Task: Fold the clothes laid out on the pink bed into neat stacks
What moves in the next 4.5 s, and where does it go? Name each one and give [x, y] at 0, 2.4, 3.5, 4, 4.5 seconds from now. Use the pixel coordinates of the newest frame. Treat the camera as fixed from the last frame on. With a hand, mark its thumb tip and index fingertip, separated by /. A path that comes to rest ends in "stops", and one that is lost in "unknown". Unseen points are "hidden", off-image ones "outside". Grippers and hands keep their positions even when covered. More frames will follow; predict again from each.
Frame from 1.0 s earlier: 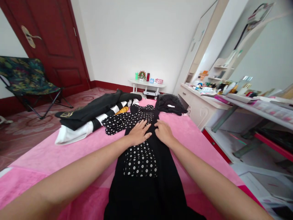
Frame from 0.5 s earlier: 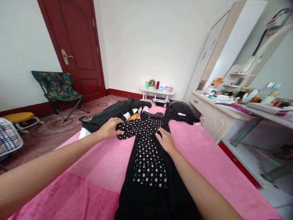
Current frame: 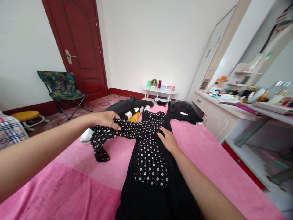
black polka-dot top: [151, 152] [156, 152] [156, 162] [156, 153] [156, 124]
left hand: [120, 129]/[117, 127] [165, 143]/[166, 133] [128, 161]/[143, 151] [142, 150]/[148, 153] [148, 121]/[143, 118]
right hand: [159, 133]/[159, 128] [163, 118]/[165, 121] [188, 169]/[175, 157] unknown

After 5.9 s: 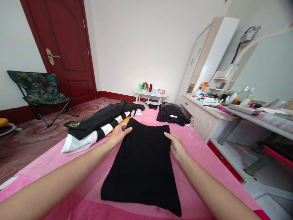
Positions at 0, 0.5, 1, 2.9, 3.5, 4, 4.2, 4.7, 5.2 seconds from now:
black polka-dot top: [144, 162] [144, 165] [150, 137] [146, 131] [150, 132] [151, 132] [151, 132] [149, 133] [160, 133]
right hand: [163, 133]/[164, 134] [164, 139]/[167, 139] [163, 114]/[165, 110] [157, 135]/[154, 131] [158, 132]/[157, 130] [165, 128]/[164, 131] [168, 130]/[167, 133] [158, 132]/[164, 126] [153, 135]/[160, 124]

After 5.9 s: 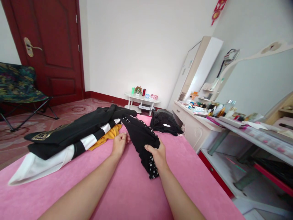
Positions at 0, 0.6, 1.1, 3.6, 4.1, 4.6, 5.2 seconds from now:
black polka-dot top: [144, 142] [168, 105] [165, 120] stops
left hand: [127, 132]/[129, 137] [133, 135]/[133, 143] [134, 138]/[134, 144] unknown
right hand: [147, 145]/[150, 136] [167, 107]/[175, 104] [176, 119]/[179, 118] unknown

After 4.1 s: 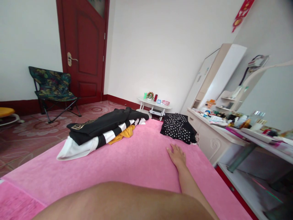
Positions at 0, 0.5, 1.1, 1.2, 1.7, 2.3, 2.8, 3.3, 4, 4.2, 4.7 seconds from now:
black sweatshirt with gold print: [105, 122] [105, 122] [105, 122] [105, 122] [105, 122] [105, 122] [105, 122] [105, 122] [105, 122] [105, 122] [115, 118]

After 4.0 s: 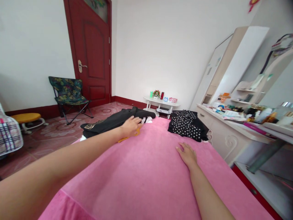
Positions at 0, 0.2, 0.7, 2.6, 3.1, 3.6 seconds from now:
black sweatshirt with gold print: [114, 120] [114, 120] [122, 117] [138, 174] [175, 140] [163, 130]
left hand: [138, 135]/[144, 126] [126, 125]/[121, 114] [120, 119]/[118, 117] [134, 130]/[137, 130] [157, 150]/[153, 130] [144, 118]/[145, 112]
right hand: [178, 147]/[180, 144] [178, 147]/[180, 144] [178, 147]/[180, 144] [147, 154]/[153, 149] [210, 123]/[213, 130] [198, 123]/[203, 125]

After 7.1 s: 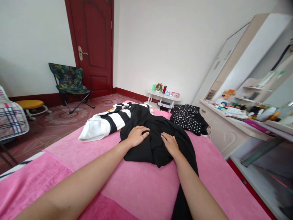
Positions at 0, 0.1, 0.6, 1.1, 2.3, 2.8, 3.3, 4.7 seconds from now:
black sweatshirt with gold print: [155, 138] [155, 138] [155, 138] [155, 138] [155, 138] [155, 137] [154, 137] [150, 170]
left hand: [148, 133]/[151, 131] [148, 133]/[150, 131] [148, 133]/[151, 131] [148, 133]/[150, 131] [114, 161]/[127, 145] [123, 167]/[132, 160] [137, 156]/[132, 159] [119, 131]/[131, 122]
right hand: [162, 136]/[160, 135] [162, 136]/[160, 135] [162, 136]/[160, 135] [162, 136]/[160, 135] outside/[181, 186] [211, 150]/[209, 144] [172, 158]/[166, 155] [207, 153]/[201, 142]

